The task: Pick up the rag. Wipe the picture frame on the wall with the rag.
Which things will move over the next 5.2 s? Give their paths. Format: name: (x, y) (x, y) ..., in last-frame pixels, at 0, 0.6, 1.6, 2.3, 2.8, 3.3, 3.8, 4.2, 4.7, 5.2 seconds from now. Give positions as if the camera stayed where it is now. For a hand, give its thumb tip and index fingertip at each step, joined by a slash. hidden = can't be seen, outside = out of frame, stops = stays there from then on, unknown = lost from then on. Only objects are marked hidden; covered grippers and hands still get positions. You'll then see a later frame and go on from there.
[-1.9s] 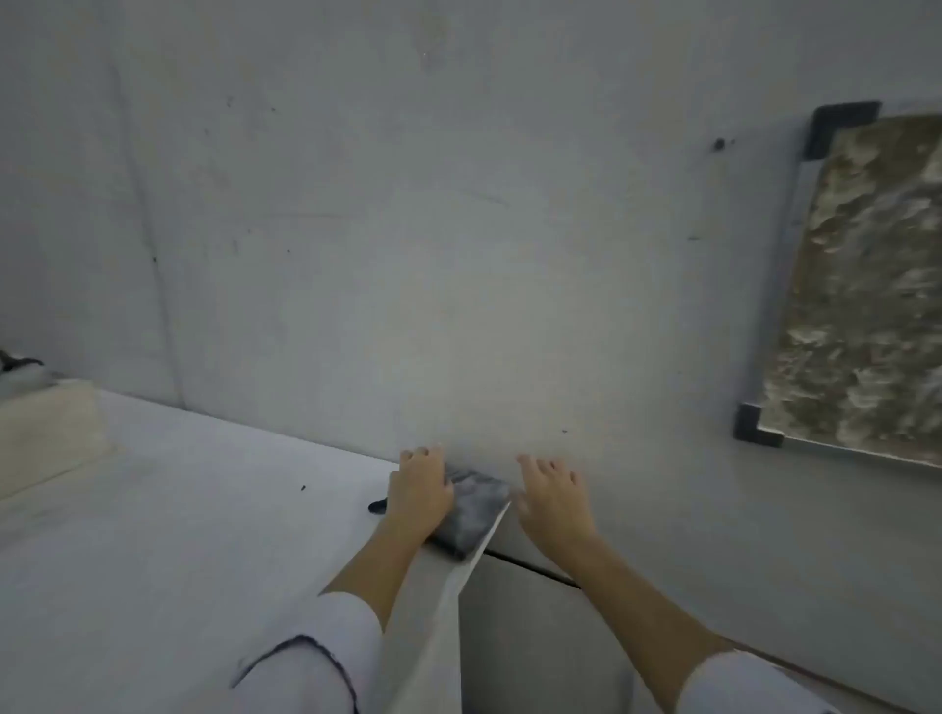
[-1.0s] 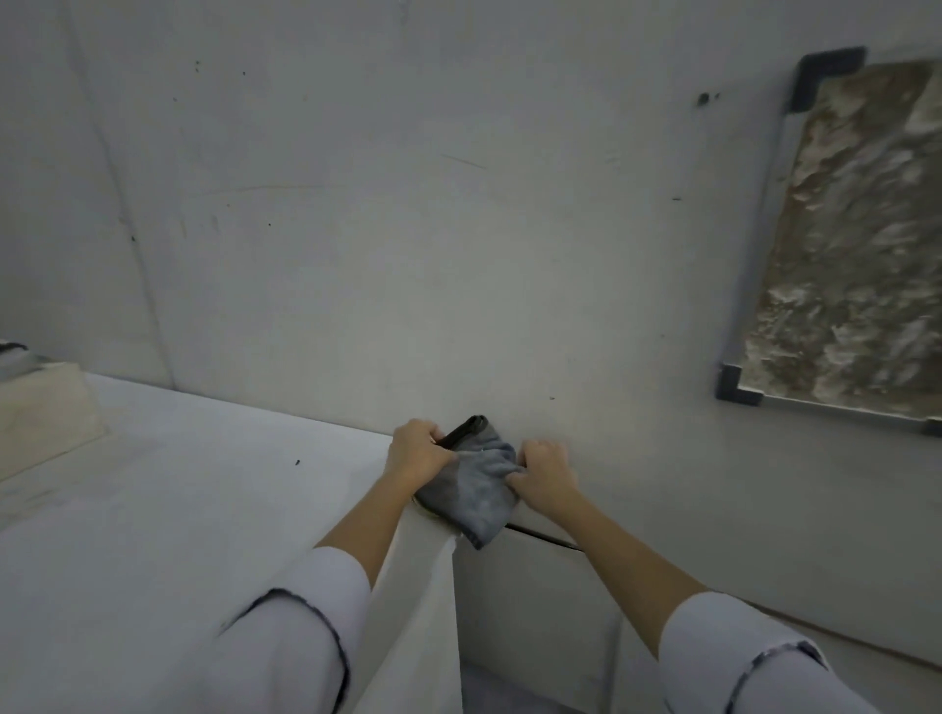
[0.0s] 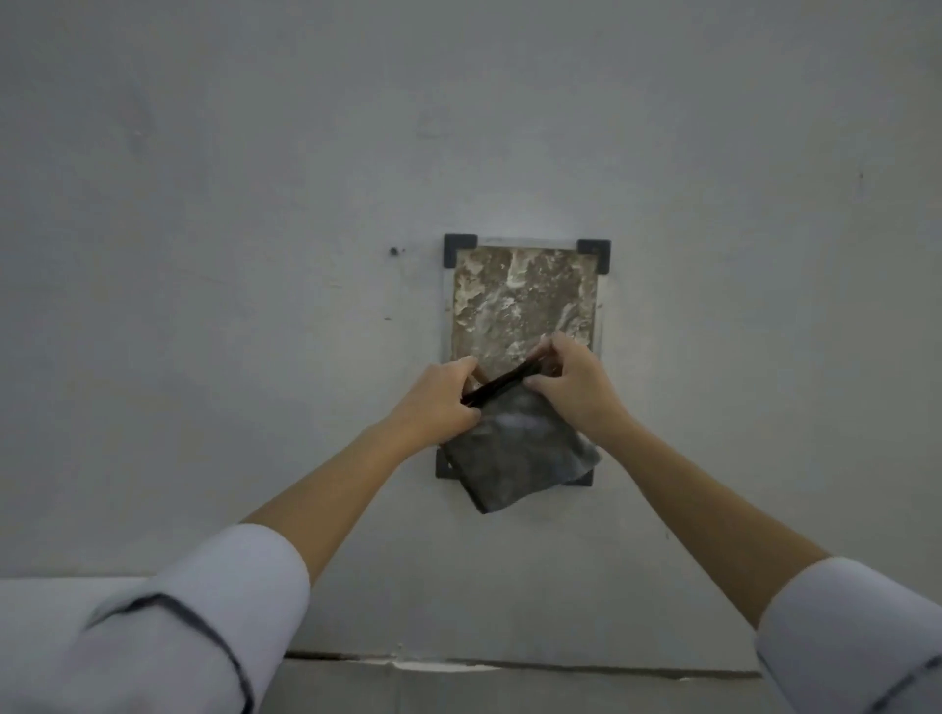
gray rag with black edging: (517, 442) (570, 338) (587, 299) (576, 334) (570, 327) (554, 327) (553, 309) (560, 300) (558, 316) (533, 346)
left hand: (478, 413)/(486, 392) (519, 333)/(512, 285) (518, 376)/(499, 291) (512, 364)/(500, 281) (519, 369)/(486, 282) (526, 371)/(468, 287) (523, 370)/(472, 285) (526, 382)/(473, 287) (517, 386)/(474, 289) (506, 386)/(467, 293)
right hand: (529, 381)/(533, 369) (584, 262)/(583, 254) (608, 269)/(588, 231) (602, 315)/(579, 273) (593, 311)/(568, 267) (565, 311)/(548, 267) (564, 283)/(543, 250) (572, 272)/(549, 240) (565, 289)/(543, 259) (533, 318)/(510, 296)

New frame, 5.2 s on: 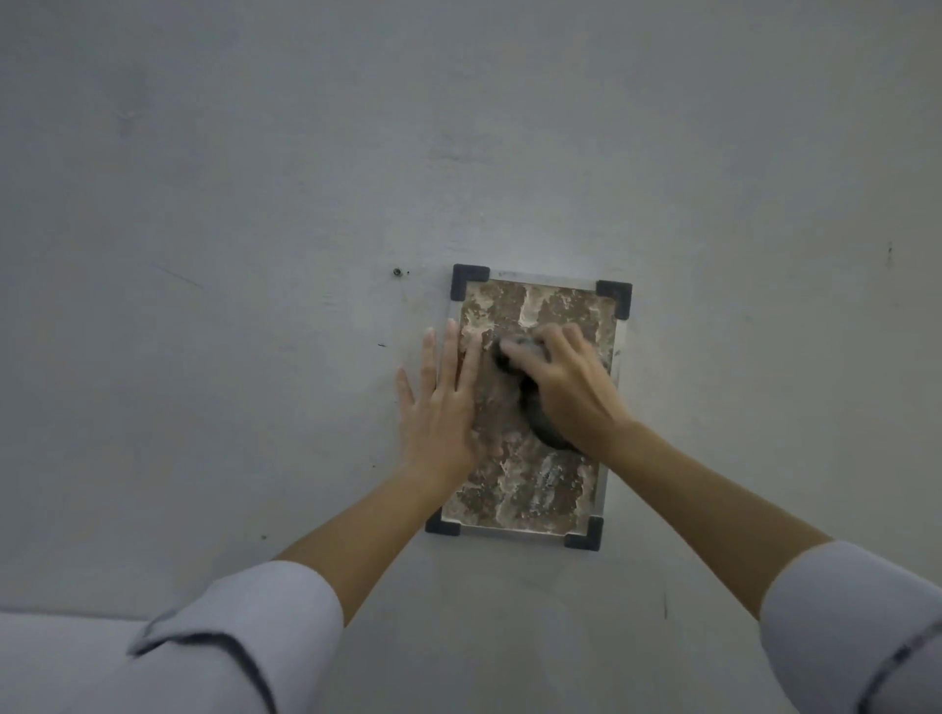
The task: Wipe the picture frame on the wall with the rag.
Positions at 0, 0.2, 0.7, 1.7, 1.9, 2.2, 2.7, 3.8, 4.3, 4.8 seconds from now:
gray rag with black edging: (537, 397) (539, 350) (538, 341) (508, 358) (495, 342) (504, 377) (491, 427) (562, 454) (580, 480) (598, 476)
left hand: (502, 438)/(471, 332) (508, 446)/(463, 337) (506, 447)/(441, 355) (498, 456)/(439, 357) (494, 453)/(436, 359) (497, 453)/(439, 366) (477, 454)/(425, 386) (469, 440)/(508, 367) (506, 488)/(504, 373) (505, 503)/(487, 385)
right hand: (540, 366)/(517, 340) (566, 321)/(535, 281) (558, 305)/(532, 271) (520, 322)/(495, 295) (517, 311)/(486, 277) (507, 337)/(478, 315) (475, 404)/(452, 386) (556, 431)/(523, 407) (573, 467)/(557, 424) (618, 457)/(592, 409)

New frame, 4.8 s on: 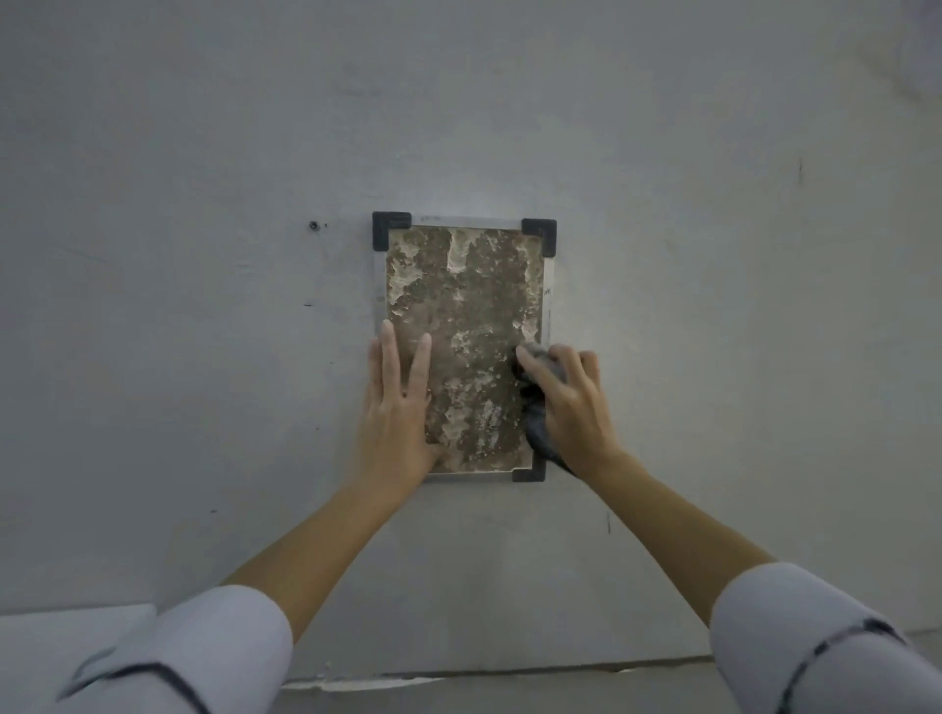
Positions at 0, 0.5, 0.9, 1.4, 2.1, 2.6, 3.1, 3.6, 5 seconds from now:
gray rag with black edging: (540, 412) (535, 418) (547, 455) (549, 493) (522, 455) (514, 463) (516, 483) (516, 500) (544, 533)
left hand: (452, 449)/(420, 334) (449, 442)/(368, 372) stops
right hand: (558, 392)/(529, 349) (550, 400)/(524, 355) (551, 428)/(530, 391) (546, 455)/(520, 419) (520, 414)/(506, 379) (509, 425)/(496, 387) (493, 444)/(473, 416) (492, 472)/(466, 445) (531, 501)/(508, 471)

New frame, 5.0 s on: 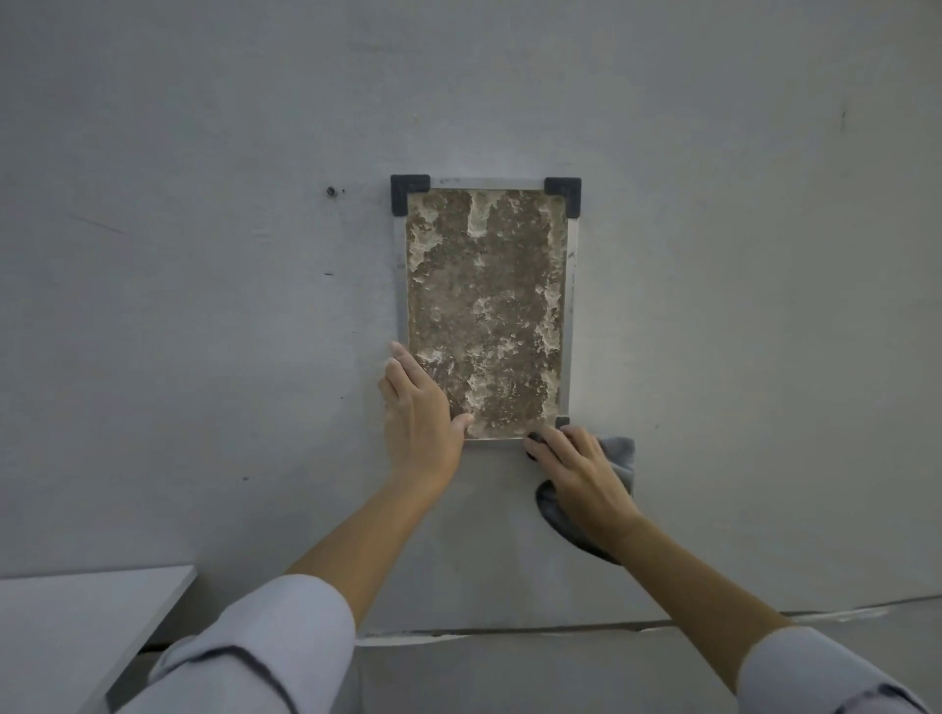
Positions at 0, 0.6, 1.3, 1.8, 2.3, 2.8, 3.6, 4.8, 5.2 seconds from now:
gray rag with black edging: (570, 498) (555, 498) (572, 500) (571, 507) (504, 420) (487, 377) (475, 460) (450, 489) (465, 486)
left hand: (473, 412)/(389, 343) (473, 411)/(391, 343) (474, 412)/(390, 345) (479, 414)/(395, 348) (464, 424)/(394, 350) (432, 435)/(395, 356) (427, 441)/(387, 349) (383, 429)/(399, 343) (419, 389)/(399, 367)
right hand: (556, 467)/(532, 438) (544, 466)/(518, 439) (563, 467)/(531, 446) (577, 471)/(547, 432) (498, 383)/(483, 351) (479, 321)/(464, 298) (452, 434)/(436, 410) (434, 452)/(411, 438) (439, 467)/(411, 453)

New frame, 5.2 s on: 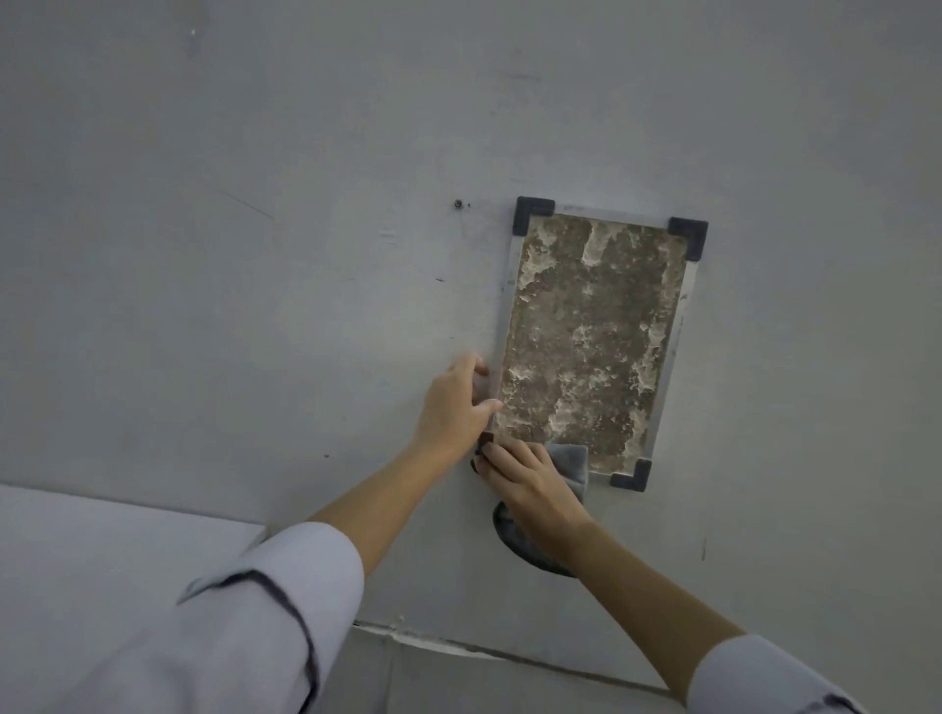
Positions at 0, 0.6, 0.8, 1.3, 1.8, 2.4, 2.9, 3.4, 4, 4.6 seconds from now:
gray rag with black edging: (533, 506) (543, 513) (514, 491) (547, 465) (541, 424) (540, 364) (560, 328) (566, 307) (547, 300) (565, 294)
left hand: (501, 402)/(486, 377) (499, 400)/(479, 388) (494, 401)/(477, 392) (498, 401)/(481, 393) (489, 412)/(483, 404) (485, 418)/(481, 407) (515, 331)/(497, 314) (514, 312)/(503, 291) (505, 292)/(509, 273) (515, 306)/(491, 212)
right hand: (510, 482)/(483, 463) (525, 486)/(494, 470) (499, 449)/(476, 430) (523, 423)/(511, 402) (522, 371)/(515, 350) (529, 311)/(518, 293) (546, 269)/(534, 258) (559, 254)/(551, 225) (524, 243)/(516, 232) (548, 236)/(541, 214)

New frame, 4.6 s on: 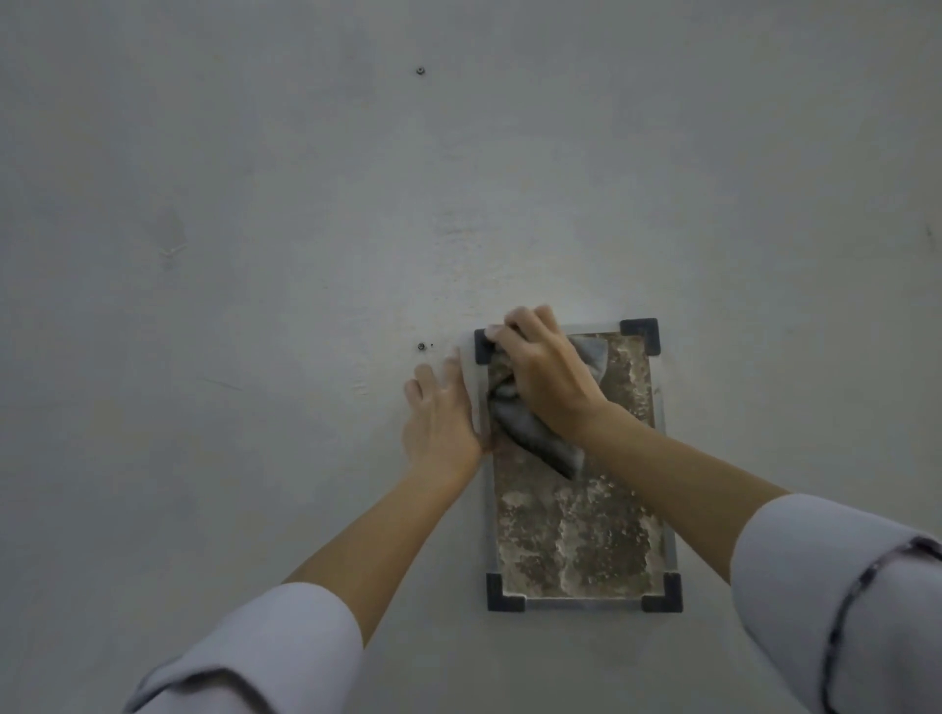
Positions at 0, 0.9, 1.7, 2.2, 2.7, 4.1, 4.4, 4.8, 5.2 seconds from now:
gray rag with black edging: (540, 409) (613, 401) (634, 393) (630, 404) (634, 414) (632, 586) (626, 518) (643, 616) (611, 585)
left hand: (496, 429)/(453, 346) (502, 390)/(494, 315) (554, 410)/(550, 310) (545, 405)/(549, 310) (549, 408)/(544, 312) (564, 476)/(487, 414) (559, 483)/(485, 420) (556, 534)/(480, 486) (541, 564)/(479, 496)
right hand: (511, 358)/(499, 340) (603, 341)/(595, 316) (651, 328)/(634, 307) (635, 340)/(622, 321) (645, 350)/(634, 329) (605, 558)/(589, 506) (619, 455)/(611, 418) (609, 574)/(597, 525) (580, 560)/(564, 513)

